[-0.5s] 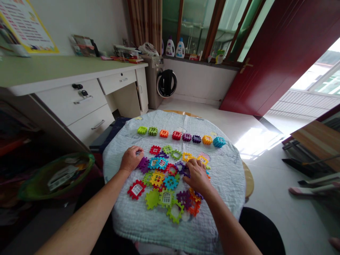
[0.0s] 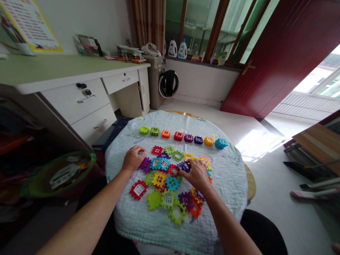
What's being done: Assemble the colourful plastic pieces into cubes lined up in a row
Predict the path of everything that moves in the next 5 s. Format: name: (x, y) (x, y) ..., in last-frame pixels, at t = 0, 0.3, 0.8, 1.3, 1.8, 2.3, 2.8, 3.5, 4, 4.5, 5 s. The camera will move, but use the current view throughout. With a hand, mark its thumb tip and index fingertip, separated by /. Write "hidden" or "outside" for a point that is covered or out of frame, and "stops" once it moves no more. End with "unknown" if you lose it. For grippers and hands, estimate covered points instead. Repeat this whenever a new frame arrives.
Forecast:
dark purple frame piece: (183, 166) (181, 167) (182, 167) (184, 168) (189, 163) (199, 139) stops
orange frame piece: hidden hidden hidden hidden hidden (196, 170) (196, 170) (196, 170) (196, 169) (187, 168) (187, 168)
right hand: (181, 170)/(187, 164) (176, 170)/(185, 167) (178, 170)/(185, 168) (183, 173)/(187, 169) (189, 168)/(189, 160) (200, 144)/(199, 136) (200, 142)/(198, 137) (206, 161)/(203, 157) (200, 173)/(201, 166) (199, 170)/(194, 165) (201, 172)/(195, 161)

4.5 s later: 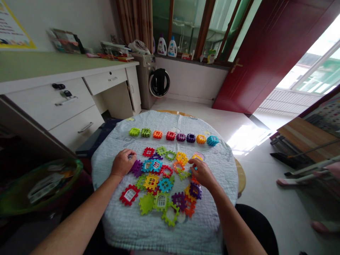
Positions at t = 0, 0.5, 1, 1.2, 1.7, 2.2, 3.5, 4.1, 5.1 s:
dark purple window piece: (195, 191) (195, 191) (195, 191) (195, 191) (195, 190) (193, 176) (191, 136) stops
right hand: (191, 169)/(186, 164) (194, 170)/(188, 160) (193, 170)/(188, 161) (194, 176)/(191, 172) (194, 197)/(190, 188) (194, 181)/(190, 169) (193, 140)/(190, 133) (193, 139)/(188, 133) (160, 157)/(156, 158)

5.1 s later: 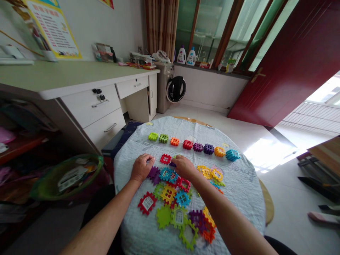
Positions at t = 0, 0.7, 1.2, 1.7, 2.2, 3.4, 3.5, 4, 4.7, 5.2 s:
dark purple lattice piece: (173, 164) (184, 164) (205, 149) (208, 147) stops
yellow lattice piece: (207, 173) (207, 173) (207, 173) (207, 173) (207, 173) (207, 173) (207, 173) (207, 173) (221, 172) (219, 173)
yellow arch frame piece: (217, 174) (217, 174) (217, 174) (217, 174) (217, 174) (217, 172) (220, 171) (221, 171) (223, 170) (221, 173)
right hand: (177, 167)/(173, 166) (183, 169)/(182, 161) (203, 152)/(204, 149) (207, 148)/(209, 146) (222, 160)/(222, 157) (221, 175)/(218, 177) (225, 173)/(220, 173) (212, 177)/(209, 166) (227, 168)/(224, 171) (224, 171)/(222, 168)

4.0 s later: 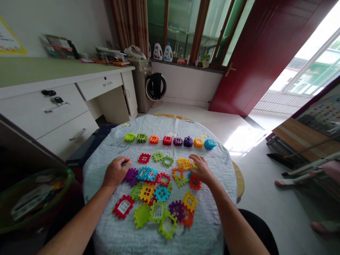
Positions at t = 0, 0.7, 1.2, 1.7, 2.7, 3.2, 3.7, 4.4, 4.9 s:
yellow lattice piece: (186, 165) (199, 161) (199, 163) (199, 162) (199, 160) (198, 141) stops
yellow arch frame piece: (199, 160) (200, 159) (200, 163) (200, 162) (199, 161) (198, 142) hidden hidden hidden
yellow window piece: (190, 202) (190, 202) (190, 202) (190, 202) (190, 202) (190, 202) (190, 202) (189, 199) (188, 191)
right hand: (191, 168)/(189, 158) (204, 156)/(202, 160) (202, 160)/(201, 157) (197, 164)/(199, 158) (199, 164)/(200, 158) (201, 145)/(198, 138) (200, 145)/(198, 135) (187, 210)/(187, 196) (188, 197)/(186, 190)

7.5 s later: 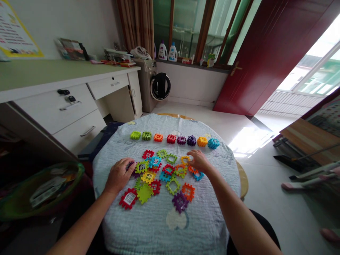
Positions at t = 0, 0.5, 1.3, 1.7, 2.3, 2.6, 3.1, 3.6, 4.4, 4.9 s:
yellow window piece: hidden hidden (200, 163) (198, 160) (203, 140) stops
yellow square frame piece: (185, 160) (186, 157) (199, 156) (198, 158) (203, 139) stops
right hand: (190, 162)/(187, 156) (189, 156)/(185, 151) (199, 159)/(200, 153) (196, 163)/(198, 158) (205, 143)/(204, 135) (204, 143)/(202, 136) (209, 142)/(207, 134) (202, 175)/(194, 166) (188, 171)/(185, 171) (210, 169)/(206, 164)

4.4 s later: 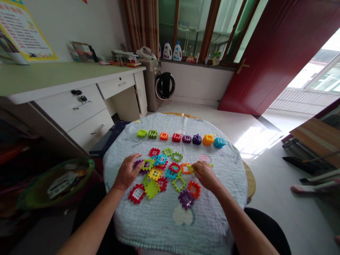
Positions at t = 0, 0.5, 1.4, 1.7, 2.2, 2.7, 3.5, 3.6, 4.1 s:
orange frame piece: (186, 169) (186, 169) (186, 169) (186, 168) (187, 168) (188, 167) (188, 159) (183, 151) (164, 135)
orange window piece: (199, 167) (199, 167) (195, 170) (188, 169) (188, 168) (188, 168) (189, 159) (184, 152) (165, 136)
right hand: (194, 170)/(191, 169) (216, 168)/(211, 163) (194, 161)/(191, 163) (187, 163)/(184, 160) (190, 174)/(185, 165) (189, 172)/(185, 164) (187, 163)/(185, 153) (181, 155)/(181, 145) (163, 138)/(164, 133)

